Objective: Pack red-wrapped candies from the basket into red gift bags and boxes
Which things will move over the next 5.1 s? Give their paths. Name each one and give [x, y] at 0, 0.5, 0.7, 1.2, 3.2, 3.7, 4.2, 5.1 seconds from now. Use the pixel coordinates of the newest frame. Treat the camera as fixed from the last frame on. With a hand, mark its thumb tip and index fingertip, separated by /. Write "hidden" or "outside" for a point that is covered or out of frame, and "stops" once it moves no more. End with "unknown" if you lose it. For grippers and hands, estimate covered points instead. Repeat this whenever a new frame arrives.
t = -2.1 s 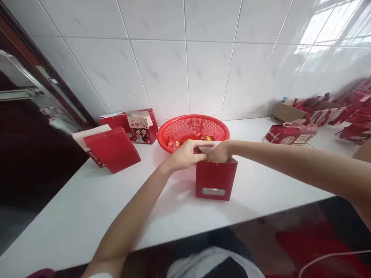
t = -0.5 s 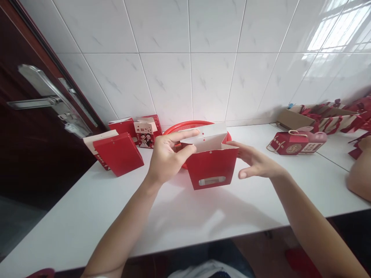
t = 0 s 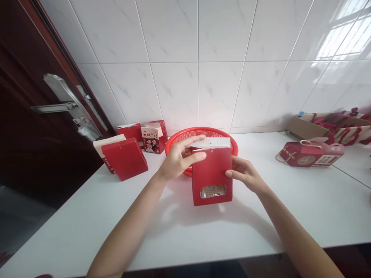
red gift bag with window: [212, 175] [218, 182] [221, 184] [224, 193] [291, 147] stops
red gift bag with window: [125, 159] [125, 159] [125, 159] [125, 159] [125, 159] [125, 159] [125, 159] [164, 214]
left hand: [206, 152]/[206, 137] [215, 167]/[218, 149] [216, 167]/[221, 157] [214, 173]/[216, 171] unknown
right hand: [225, 171]/[217, 162] [233, 166]/[229, 156] [233, 165]/[229, 160] [229, 169]/[225, 166] [285, 153]/[302, 151] [292, 149]/[308, 146] [212, 205]/[202, 208] [209, 192]/[203, 184]

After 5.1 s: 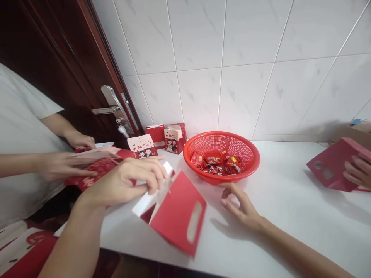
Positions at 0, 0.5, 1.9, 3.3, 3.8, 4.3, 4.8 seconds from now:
red gift bag with window: [177, 212] [230, 211] [221, 205] stops
left hand: [160, 182]/[153, 200] [211, 177]/[217, 196] [201, 143]/[208, 138] [209, 176]/[212, 177] [210, 173]/[208, 179] [208, 176]/[212, 180] [207, 175]/[214, 178]
right hand: [222, 199]/[217, 190] [239, 209]/[228, 194] [232, 175]/[221, 160] [231, 156]/[223, 146] [229, 161]/[223, 148] [230, 164]/[223, 151] [231, 165]/[222, 154]

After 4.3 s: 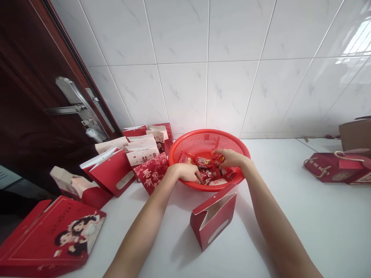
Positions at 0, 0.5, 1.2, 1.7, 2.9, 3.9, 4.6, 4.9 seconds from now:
left hand: [198, 184]/[202, 187] [197, 182]/[204, 184] [190, 168]/[198, 170] [188, 159]/[197, 164] [191, 169]/[198, 170] [196, 171]/[198, 171] [194, 172]/[198, 171] [191, 173]/[198, 171]
right hand: [221, 168]/[212, 153] [221, 169]/[212, 157] [214, 171]/[206, 171] [212, 181]/[207, 183] [207, 178]/[208, 179] [208, 182]/[201, 183] [207, 180]/[209, 187] [207, 181]/[205, 183]

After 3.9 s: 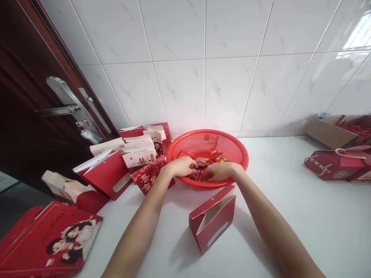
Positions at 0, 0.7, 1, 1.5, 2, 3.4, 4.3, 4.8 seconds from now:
handful of red-wrapped candies: [198, 165] [196, 165] [196, 167] [197, 166] [196, 159] [193, 148] [203, 146] [203, 145]
left hand: [195, 172]/[197, 172] [192, 172]/[197, 172] [190, 174]/[197, 171] [191, 168]/[199, 168] [193, 155]/[199, 152] [195, 145]/[195, 148] [205, 146]/[206, 147] [202, 142]/[202, 144]
right hand: [208, 183]/[200, 184] [207, 181]/[208, 188] [206, 182]/[204, 184] [219, 191]/[204, 181] [210, 163]/[206, 162] [213, 184]/[213, 181] [203, 144]/[205, 139] [209, 139]/[203, 135]

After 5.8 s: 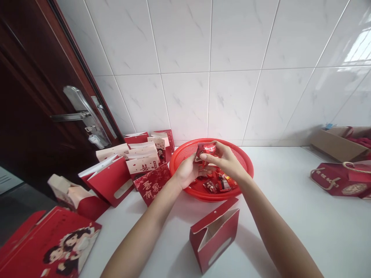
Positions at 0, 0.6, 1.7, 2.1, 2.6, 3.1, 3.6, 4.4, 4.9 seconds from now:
handful of red-wrapped candies: [206, 152] [213, 154] [213, 154] [213, 156] [213, 156] [215, 155] stops
left hand: [201, 146]/[210, 150] [210, 151]/[210, 154] [199, 169]/[199, 167] [195, 193]/[197, 187] [195, 195]/[194, 198] [199, 192]/[197, 191] [199, 162]/[203, 160] [198, 179]/[206, 178] [213, 197]/[219, 202]
right hand: [200, 153]/[204, 152] [201, 163]/[207, 157] [210, 154]/[211, 155] [209, 157]/[210, 155] [209, 159]/[212, 158] [212, 156]/[211, 153] [213, 156]/[211, 153] stops

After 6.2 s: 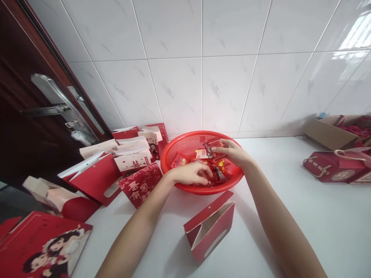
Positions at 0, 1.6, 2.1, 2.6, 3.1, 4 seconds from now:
handful of red-wrapped candies: [213, 148] [216, 148] [216, 148] [217, 148] [215, 147] [225, 143]
left hand: [207, 181]/[211, 180] [192, 177]/[195, 177] [182, 156]/[187, 152] [194, 161]/[192, 158] [193, 165]/[191, 162] [208, 159]/[206, 154]
right hand: [210, 149]/[210, 148] [211, 148]/[211, 147] [211, 148]/[211, 146] [214, 150]/[215, 147] [213, 151]/[217, 149] [220, 141]/[223, 141]

